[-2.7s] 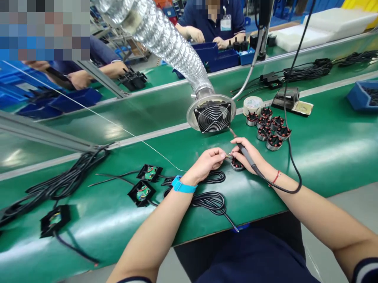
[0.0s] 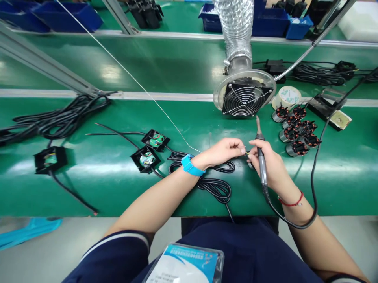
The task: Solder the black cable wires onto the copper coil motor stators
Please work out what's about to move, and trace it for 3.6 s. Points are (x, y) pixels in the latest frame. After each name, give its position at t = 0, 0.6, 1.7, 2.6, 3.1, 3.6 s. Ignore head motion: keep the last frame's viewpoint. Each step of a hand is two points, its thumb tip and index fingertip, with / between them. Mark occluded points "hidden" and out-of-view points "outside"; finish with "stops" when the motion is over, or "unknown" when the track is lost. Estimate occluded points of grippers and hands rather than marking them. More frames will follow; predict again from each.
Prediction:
soldering iron: (262, 160) (265, 162) (263, 163) (271, 162) (270, 168) (274, 152)
copper coil motor stator: (252, 161) (255, 161) (256, 157) (200, 105) (200, 101) (200, 101)
coiled black cable with circuit box: (221, 167) (222, 167) (222, 167) (200, 130) (185, 139) (185, 139)
left hand: (248, 152)/(243, 155) (248, 153)/(243, 156) (248, 150)/(243, 155) (202, 110)/(211, 108) (255, 159)/(249, 169) (255, 156)/(254, 154)
right hand: (251, 157)/(248, 144) (253, 157)/(252, 145) (251, 157)/(255, 143) (259, 156)/(261, 146) (254, 160)/(259, 148) (257, 156)/(262, 144)

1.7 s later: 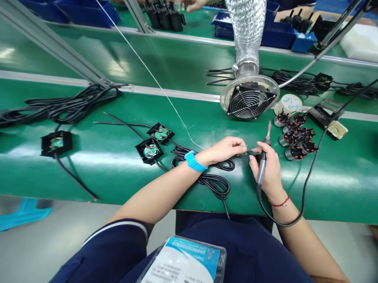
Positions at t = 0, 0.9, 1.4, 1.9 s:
soldering iron: (262, 164) (269, 163) (268, 169) (273, 155)
copper coil motor stator: (256, 157) (207, 104) (208, 100) (208, 100)
coiled black cable with circuit box: (223, 164) (204, 127) (189, 134) (189, 134)
left hand: (249, 150)/(244, 154) (209, 108)/(217, 108) (255, 160)/(248, 169) (255, 157)/(254, 155)

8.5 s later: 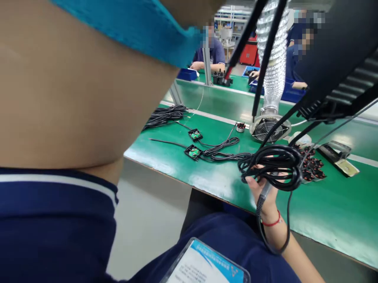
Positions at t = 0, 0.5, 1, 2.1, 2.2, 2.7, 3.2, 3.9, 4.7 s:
soldering iron: (266, 189) hidden hidden (257, 170) (270, 177) (297, 184) (344, 213) (266, 173) (263, 168)
copper coil motor stator: hidden hidden hidden hidden hidden hidden (305, 174) (262, 164) (259, 162)
coiled black cable with circuit box: (227, 157) (227, 157) (227, 157) (227, 157) (227, 157) (238, 162) (235, 164) (237, 167) (237, 167)
bunch of black cables with circuit boxes: (273, 167) (273, 163) (273, 160) (221, 166) (223, 173) stops

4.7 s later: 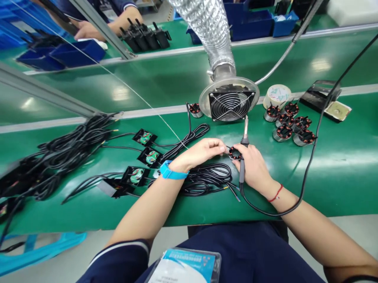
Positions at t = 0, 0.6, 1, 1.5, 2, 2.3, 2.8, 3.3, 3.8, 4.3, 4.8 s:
soldering iron: (243, 157) (243, 159) (247, 158) (254, 153) (266, 160) (261, 168) (261, 158) (261, 157) (266, 163) (262, 160) (255, 159)
copper coil motor stator: (235, 153) (236, 155) (238, 154) (245, 150) stops
coiled black cable with circuit box: (211, 170) (211, 170) (211, 170) (218, 170) (213, 153) (211, 149) (217, 165) (218, 167) (217, 171) stops
left hand: (230, 149)/(225, 154) (233, 146)/(225, 150) (236, 156)/(225, 159) (227, 171)/(229, 164) (213, 143)/(208, 142) (212, 137)/(206, 136) (232, 158)/(232, 158) (239, 159)/(231, 162) (235, 158)/(236, 168) (241, 159)/(229, 170) (236, 155)/(230, 161)
right hand: (235, 159)/(232, 147) (234, 162)/(232, 148) (235, 159)/(236, 146) (242, 156)/(243, 140) (252, 157)/(254, 142) (244, 168)/(251, 149) (237, 154)/(248, 138) (241, 156)/(249, 140) (243, 160)/(251, 145) (241, 161)/(251, 145) (239, 156)/(246, 141)

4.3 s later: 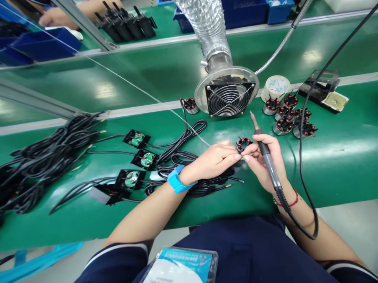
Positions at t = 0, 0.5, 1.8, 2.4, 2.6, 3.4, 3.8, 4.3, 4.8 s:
soldering iron: (266, 156) (258, 155) (269, 166) (268, 166) (268, 165) (254, 153) (248, 148) (250, 148) (254, 147)
coiled black cable with circuit box: (217, 171) (218, 168) (214, 158) (214, 158) (214, 158) (215, 159) stops
thin silver solder wire: (180, 118) (180, 118) (177, 129) (177, 130) (178, 130) (176, 130) (173, 132) stops
left hand: (244, 155)/(232, 168) (238, 152)/(232, 158) (227, 141)/(226, 147) (226, 140)/(226, 146) (226, 140)/(226, 146) (226, 140)/(226, 145) (225, 140)/(226, 144) (227, 138)/(227, 142) (231, 142)/(232, 145)
right hand: (243, 158)/(253, 140) (241, 153)/(249, 136) (252, 166)/(252, 156) (250, 167)/(252, 156) (252, 166)/(254, 154) unknown

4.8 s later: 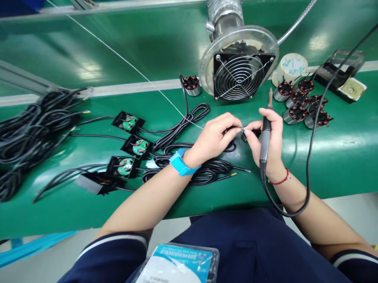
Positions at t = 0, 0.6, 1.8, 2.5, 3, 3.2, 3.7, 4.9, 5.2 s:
soldering iron: (266, 135) (258, 135) (284, 166) (279, 163) (278, 154) (282, 160) (281, 162) (258, 132) (261, 135)
thin silver solder wire: (174, 108) (170, 116) (175, 118) stops
left hand: (240, 129)/(240, 133) (234, 126)/(233, 129) (232, 128)/(233, 131) (234, 126)/(233, 129) (234, 126)/(234, 129) (236, 126)/(235, 129) (236, 125)/(234, 129) (235, 126)/(236, 128) (239, 125)/(235, 128)
right hand: (245, 132)/(259, 113) (245, 134)/(248, 114) (261, 160)/(263, 145) (258, 158)/(260, 145) (259, 146)/(260, 133) (261, 152)/(264, 139) (259, 155)/(264, 140) (246, 127)/(248, 110) (246, 131)/(252, 113)

